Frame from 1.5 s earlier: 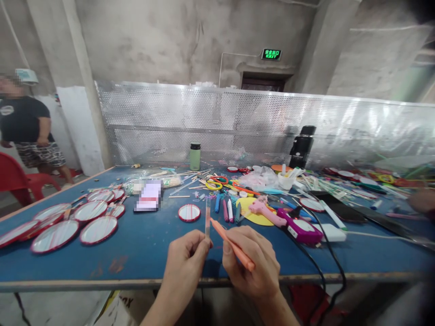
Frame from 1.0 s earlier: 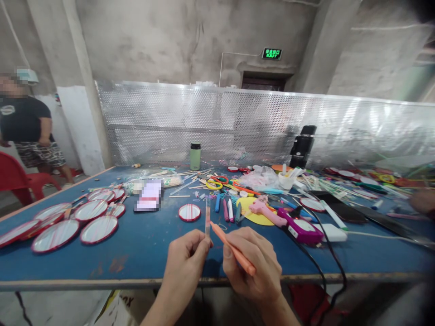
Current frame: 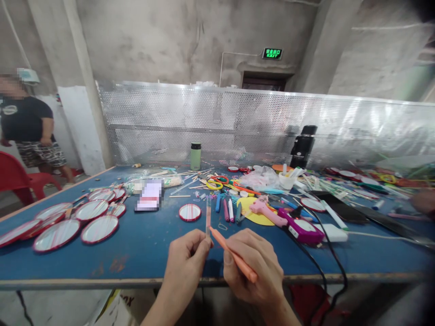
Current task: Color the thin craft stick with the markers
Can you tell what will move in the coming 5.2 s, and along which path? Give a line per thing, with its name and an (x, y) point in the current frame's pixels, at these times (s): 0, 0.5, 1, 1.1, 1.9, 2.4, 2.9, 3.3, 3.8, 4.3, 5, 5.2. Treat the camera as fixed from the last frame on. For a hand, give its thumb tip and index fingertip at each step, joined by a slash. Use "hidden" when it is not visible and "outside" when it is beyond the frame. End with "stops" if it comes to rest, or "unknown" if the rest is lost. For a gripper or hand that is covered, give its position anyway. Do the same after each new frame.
right hand: (230, 250)/(223, 249) (232, 248)/(226, 248) (230, 248)/(224, 248) (231, 247)/(225, 247) (231, 248)/(224, 245) (231, 246)/(224, 241) (231, 245)/(225, 240) (230, 247)/(223, 241) (232, 248)/(225, 244) (232, 248)/(225, 245) (232, 246)/(226, 243) (233, 245)/(228, 242)

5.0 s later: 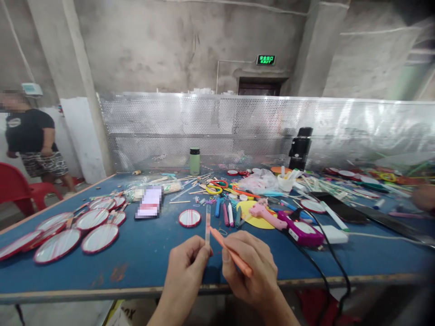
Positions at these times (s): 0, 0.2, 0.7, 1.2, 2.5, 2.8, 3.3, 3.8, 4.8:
thin craft stick: (207, 229) (208, 228) (209, 230) (208, 229) (200, 236) (199, 237) (197, 233) (195, 231) (199, 230)
orange marker: (231, 252) (236, 253) (237, 254) (233, 255) (228, 269) (242, 249) (240, 264) (225, 242) (229, 246)
left hand: (210, 244)/(207, 264) (209, 244)/(208, 262) (210, 243)/(208, 261) (210, 243)/(206, 264) (206, 253)/(205, 272) (204, 251)/(205, 270) (203, 249)/(202, 267) (203, 243)/(201, 262) (201, 247)/(202, 265)
right hand: (230, 251)/(224, 247) (231, 250)/(225, 246) (232, 250)/(225, 248) (230, 252)/(223, 249) (226, 263)/(218, 260) (242, 246)/(237, 241) (238, 259)/(233, 252) (227, 237)/(220, 234) (226, 243)/(220, 240)

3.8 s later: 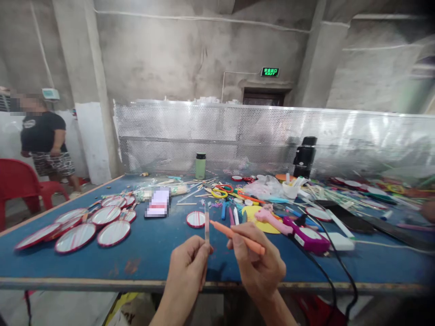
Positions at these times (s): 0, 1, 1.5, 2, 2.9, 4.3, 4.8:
orange marker: (237, 237) (240, 242) (239, 243) (236, 246) stops
right hand: (239, 233)/(233, 229) (237, 239)/(232, 235) (236, 240)/(231, 237) (234, 242)/(228, 238) stops

